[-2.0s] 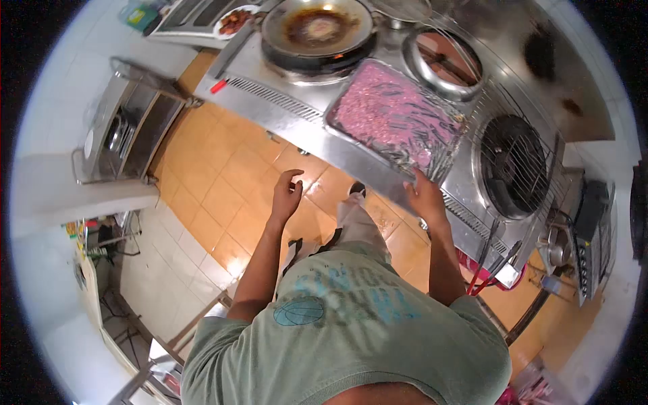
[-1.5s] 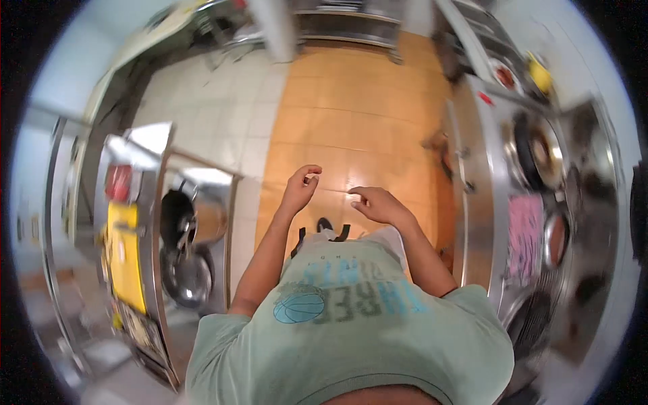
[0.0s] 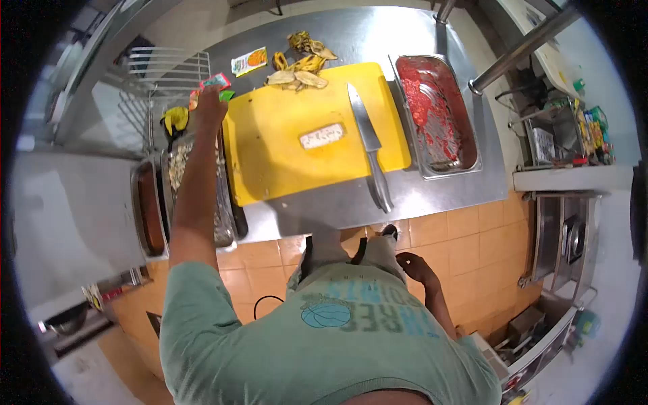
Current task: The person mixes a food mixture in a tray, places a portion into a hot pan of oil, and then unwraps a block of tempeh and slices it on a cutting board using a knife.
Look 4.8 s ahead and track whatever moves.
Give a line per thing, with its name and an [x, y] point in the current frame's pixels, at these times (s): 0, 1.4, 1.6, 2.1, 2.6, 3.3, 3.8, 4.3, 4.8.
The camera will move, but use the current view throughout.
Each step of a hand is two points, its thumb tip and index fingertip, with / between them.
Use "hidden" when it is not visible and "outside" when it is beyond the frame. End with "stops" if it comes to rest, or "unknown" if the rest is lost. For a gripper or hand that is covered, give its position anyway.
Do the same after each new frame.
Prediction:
large steel kitchen knife: [371, 145] [373, 148] [376, 152] [375, 165] [373, 172] [372, 180] [371, 177] [384, 184] [368, 181]
white tempeh block: [321, 136] [321, 136] [329, 135] [335, 134] [337, 136] [336, 138] [336, 137] [334, 140] [329, 139]
red and dark green seasoning packet: [215, 83] [278, 121] stops
left hand: [220, 100]/[219, 85] [312, 138]/[316, 113] [329, 143]/[332, 124] [339, 138]/[341, 123] [341, 141]/[339, 125] [342, 143]/[336, 127] [343, 144]/[335, 126] [336, 144]/[342, 128] [335, 136]/[336, 130]
right hand: [398, 259]/[396, 257] [371, 184]/[385, 158] [381, 195]/[394, 166] [390, 211]/[395, 183] [385, 224]/[391, 199] [385, 231]/[389, 205] [383, 221]/[385, 197] [395, 234]/[399, 208] [378, 231]/[382, 203]

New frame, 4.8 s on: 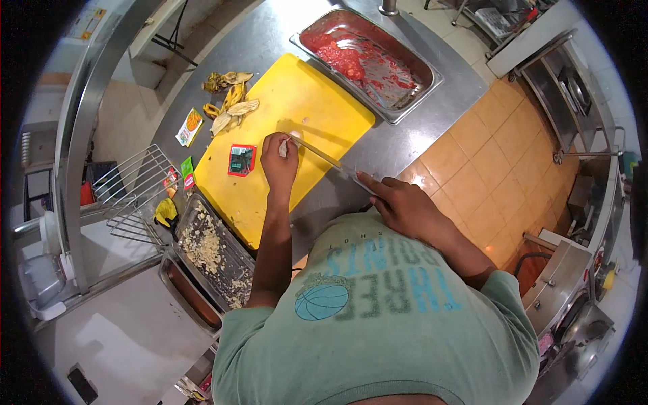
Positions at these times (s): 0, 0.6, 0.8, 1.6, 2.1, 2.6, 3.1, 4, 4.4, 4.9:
large steel kitchen knife: [336, 163] [331, 160] [331, 162] [329, 168] [327, 164] [339, 167] [329, 163] [320, 164] [319, 160] [335, 172]
right hand: [374, 201]/[362, 174] [371, 198]/[358, 169] [371, 199]/[358, 169] [368, 213]/[347, 178] [361, 203]/[342, 171] [379, 206]/[361, 174] [365, 203]/[346, 171] [355, 206]/[337, 174] [350, 200]/[335, 170] [370, 215]/[354, 183]

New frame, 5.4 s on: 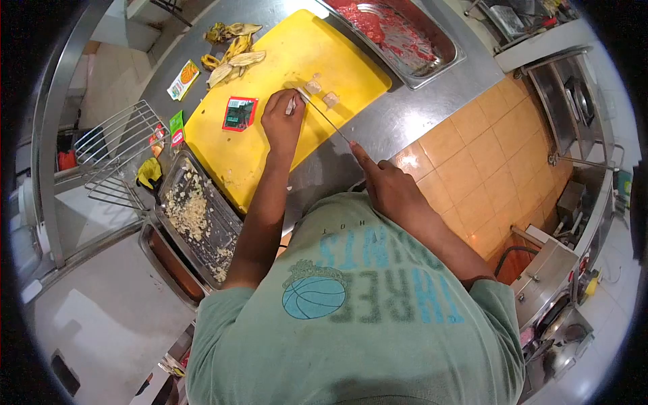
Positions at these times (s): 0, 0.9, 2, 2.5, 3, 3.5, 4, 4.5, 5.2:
large steel kitchen knife: [338, 132] [332, 126] [334, 134] [334, 135] [329, 127] [335, 133] [329, 137] [324, 127] [332, 133]
right hand: [370, 181]/[355, 145] [361, 171]/[350, 138] [366, 183]/[353, 149] [365, 186]/[351, 149] [358, 170]/[345, 137] [365, 184]/[353, 148] [359, 190]/[345, 150] [354, 173]/[341, 139] [359, 177]/[349, 145]

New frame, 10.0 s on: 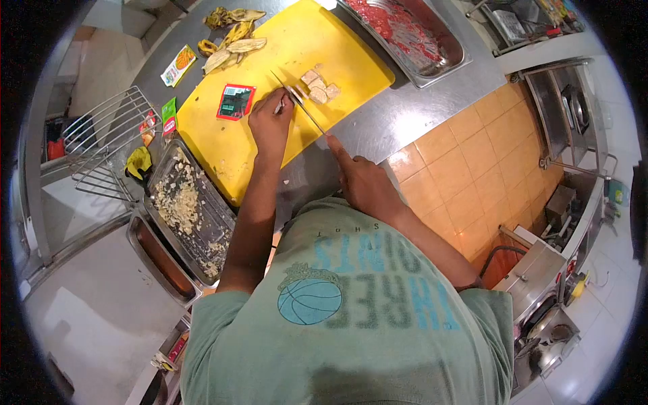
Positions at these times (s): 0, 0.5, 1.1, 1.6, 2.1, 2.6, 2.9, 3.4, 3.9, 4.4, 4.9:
large steel kitchen knife: [315, 123] [312, 114] [316, 118] [317, 122] [339, 139] [328, 139] [325, 138] [316, 124] [324, 128] [319, 132] [318, 132]
left hand: [287, 96]/[282, 90] [286, 96]/[283, 90] [288, 105]/[287, 96] [290, 110]/[286, 96] stops
right hand: [345, 173]/[334, 135] [338, 162]/[329, 126] [341, 164]/[333, 130] [342, 165]/[334, 133] [362, 186]/[357, 151] [357, 187]/[346, 152] [357, 189]/[345, 153] [345, 170]/[335, 137] [353, 174]/[343, 140] [353, 181]/[339, 145] [348, 182]/[337, 145]

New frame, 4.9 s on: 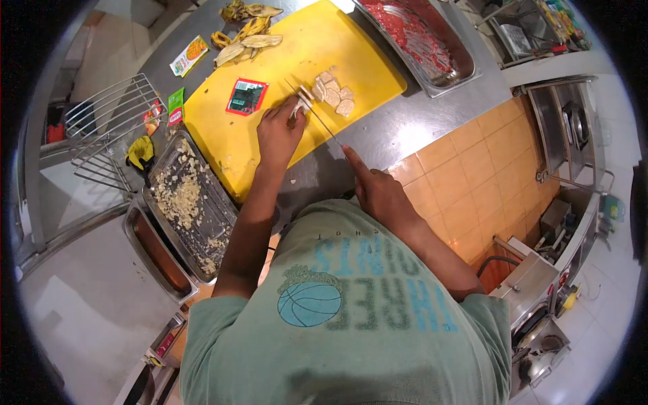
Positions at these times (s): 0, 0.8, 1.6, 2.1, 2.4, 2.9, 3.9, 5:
large steel kitchen knife: [331, 134] [325, 121] [330, 131] [327, 126] [326, 120] [326, 123] [324, 125] [322, 131]
right hand: [358, 185]/[349, 147] [355, 167]/[344, 134] [362, 176]/[350, 143] [359, 170]/[346, 134] [360, 165]/[346, 132] [361, 173]/[345, 136] [361, 170]/[341, 134] [358, 176]/[342, 140]

